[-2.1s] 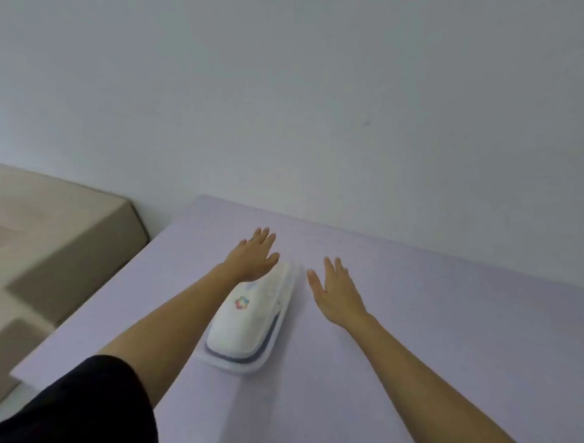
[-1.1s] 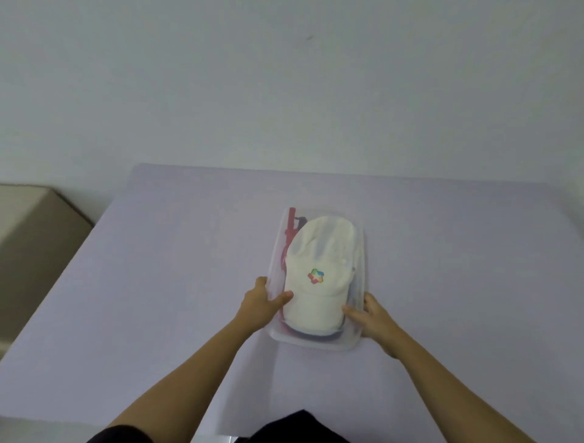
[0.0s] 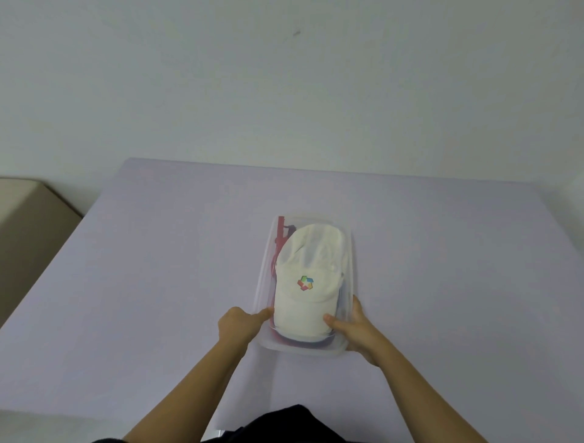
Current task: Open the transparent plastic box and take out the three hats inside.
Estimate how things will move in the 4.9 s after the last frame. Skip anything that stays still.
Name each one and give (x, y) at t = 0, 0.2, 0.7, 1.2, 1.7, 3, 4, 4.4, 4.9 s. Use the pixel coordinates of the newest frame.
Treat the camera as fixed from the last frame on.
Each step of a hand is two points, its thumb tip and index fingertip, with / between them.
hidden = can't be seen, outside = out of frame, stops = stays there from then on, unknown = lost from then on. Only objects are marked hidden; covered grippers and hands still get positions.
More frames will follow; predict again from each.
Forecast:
transparent plastic lid: (306, 283) (304, 283) (305, 282) (227, 245) (223, 278) stops
white cap with colorful logo: (308, 281) (306, 281) (307, 281) (307, 281) (306, 278) (393, 211) (382, 210) stops
gray cap with maroon brim: hidden hidden hidden (297, 342) (297, 342) (297, 342) (297, 342) (307, 279) (377, 230)
left hand: (271, 307)/(251, 324) (272, 307)/(251, 325) (271, 305)/(252, 316) (178, 277)/(174, 263) (185, 304)/(187, 295) (262, 291)/(255, 265) stops
right hand: (321, 313)/(345, 291) (320, 313)/(344, 290) (325, 309)/(339, 292) (329, 316)/(335, 285) (311, 340)/(296, 279) (415, 273)/(402, 229) (319, 309)/(306, 274) (311, 327)/(292, 276) (418, 296)/(399, 252)

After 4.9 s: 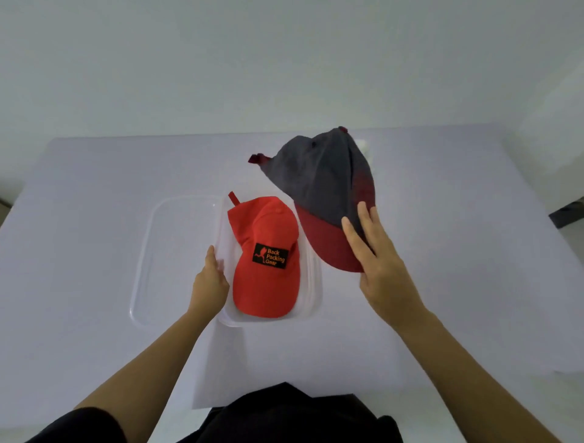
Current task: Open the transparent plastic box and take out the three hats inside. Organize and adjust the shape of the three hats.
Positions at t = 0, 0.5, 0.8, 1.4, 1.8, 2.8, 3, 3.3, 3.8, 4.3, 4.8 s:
gray cap with maroon brim: (328, 192) (359, 267) (353, 245) (352, 246) (352, 246) (352, 246) (352, 246) (352, 246) (352, 246) (362, 262) (361, 266)
red cap with black patch: (266, 255) (266, 255) (266, 255) (264, 246) (262, 222) (432, 223) (422, 220) (421, 214) stops
left hand: (219, 268)/(210, 246) (219, 270)/(211, 247) (221, 269)/(212, 247) (221, 265)/(211, 244) (215, 243)/(203, 230) (410, 228)/(410, 240) (412, 235)/(397, 226) (410, 245)/(400, 228) (363, 250)/(339, 226) (370, 276)/(340, 239) (365, 275)/(340, 240)
right hand: (374, 256)/(351, 213) (382, 331)/(355, 289) (361, 308)/(349, 266) (274, 301)/(262, 248) (282, 264)/(276, 223) (469, 272)/(463, 229) (463, 266)/(445, 228) (459, 263)/(444, 221) (401, 256)/(396, 231) (375, 290)/(394, 246) (376, 293)/(394, 247)

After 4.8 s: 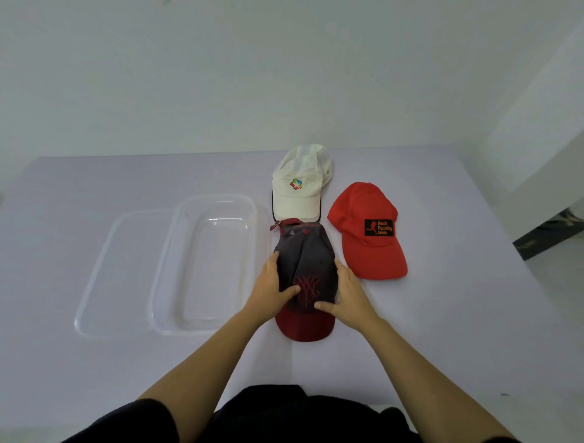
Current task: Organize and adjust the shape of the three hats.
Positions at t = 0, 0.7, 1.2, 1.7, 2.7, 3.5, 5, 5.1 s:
gray cap with maroon brim: (306, 278) (305, 278) (306, 277) (299, 273) (306, 246) (308, 241) (311, 267) (312, 273)
left hand: (300, 286)/(280, 252) (308, 339)/(287, 293) (296, 325)/(285, 287) (300, 312)/(290, 278) (278, 272)/(276, 239) (287, 250)/(289, 232) (293, 238)/(298, 232) (295, 239)/(297, 236)
right hand: (313, 304)/(335, 259) (324, 335)/(334, 288) (337, 327)/(341, 289) (317, 314)/(320, 279) (335, 277)/(332, 236) (329, 250)/(329, 226) (340, 239)/(326, 235) (339, 241)/(328, 237)

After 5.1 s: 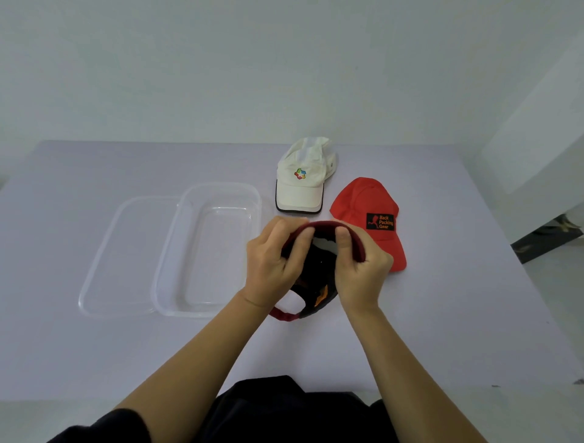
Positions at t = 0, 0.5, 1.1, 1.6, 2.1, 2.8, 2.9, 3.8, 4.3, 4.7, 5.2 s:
gray cap with maroon brim: (317, 258) (318, 257) (328, 234) (321, 220) (325, 213) (306, 243) (319, 254) (305, 274) (311, 269) stops
red cap with black patch: (371, 221) (371, 221) (371, 221) (371, 221) (371, 221) (371, 221) (371, 221) (371, 221) (371, 221) (376, 221) (389, 228)
left hand: (303, 222)/(305, 220) (309, 216)/(301, 229) (306, 226)/(317, 204) (303, 245)/(302, 208) (273, 219)/(265, 192) (291, 200)/(308, 201) (306, 206)/(320, 211) (304, 245)/(294, 247) (333, 202)/(322, 186) (369, 272)/(362, 233) (376, 267)/(372, 236)
right hand: (346, 226)/(333, 224) (347, 223)/(335, 224) (343, 221)/(344, 206) (340, 262)/(346, 213) (340, 247)/(338, 217) (350, 220)/(340, 197) (342, 223)/(320, 211) (313, 258)/(313, 247) (349, 219)/(351, 201) (402, 283)/(401, 247) (402, 263)/(408, 237)

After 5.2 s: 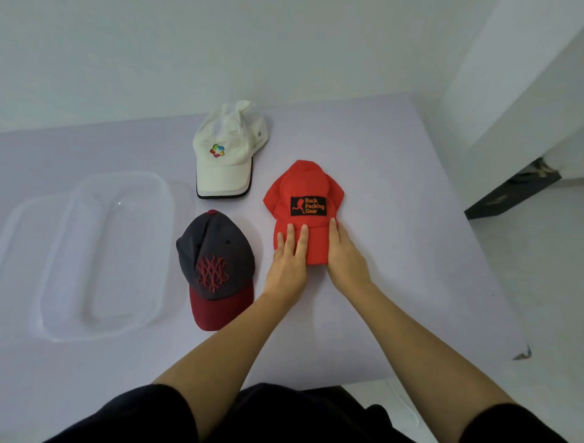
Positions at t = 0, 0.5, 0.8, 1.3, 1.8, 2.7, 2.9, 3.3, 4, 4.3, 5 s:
red cap with black patch: (305, 210) (294, 208) (292, 203) (286, 208) (287, 205) (274, 198) (290, 196) (277, 219) (275, 253) (287, 269) (288, 261)
left hand: (298, 255)/(292, 220) (293, 247)/(289, 218) (288, 247)/(273, 208) (280, 249)/(271, 217) (275, 250)/(257, 209) (274, 253)/(253, 206) (251, 251)/(245, 191) (252, 176)/(264, 168) (268, 185)/(280, 187) (278, 212)/(291, 199) (276, 199)/(286, 200)
right hand: (332, 246)/(338, 215) (300, 234)/(299, 213) (308, 246)/(314, 206) (295, 244)/(312, 204) (310, 249)/(322, 200) (290, 244)/(294, 197) (311, 243)/(307, 200) (302, 263)/(295, 224) (294, 224)/(295, 200) (295, 236)/(294, 213) (311, 219)/(304, 210)

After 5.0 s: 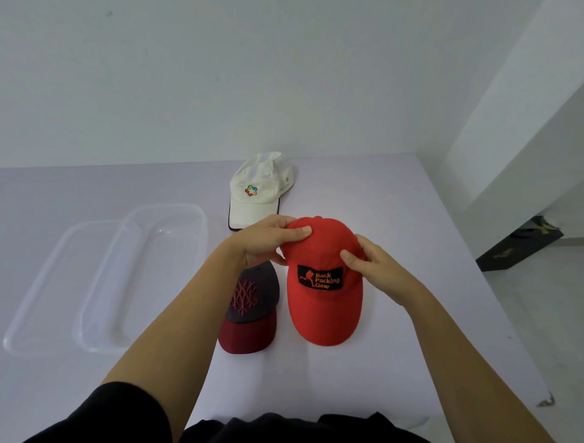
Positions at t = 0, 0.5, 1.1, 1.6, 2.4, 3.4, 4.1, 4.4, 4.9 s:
white cap with colorful logo: (256, 189) (256, 189) (256, 189) (256, 189) (256, 189) (256, 189) (256, 189) (256, 189) (248, 180)
red cap with black patch: (323, 279) (314, 276) (314, 281) (321, 274) (327, 308) (322, 294) stops
left hand: (312, 229)/(318, 231) (306, 237)/(310, 235) (313, 245)/(312, 245) (316, 239)/(321, 235) (313, 281)/(316, 276) (312, 323)/(292, 274) (268, 210)/(258, 183) (233, 214)/(235, 200) (237, 223)/(236, 212)
right hand: (340, 247)/(334, 241) (349, 249)/(345, 260) (350, 242)/(347, 267) (358, 229)/(347, 254) (335, 259)/(343, 280) (326, 342)/(347, 276) (303, 228)/(308, 196) (270, 232)/(272, 202) (260, 221)/(267, 199)

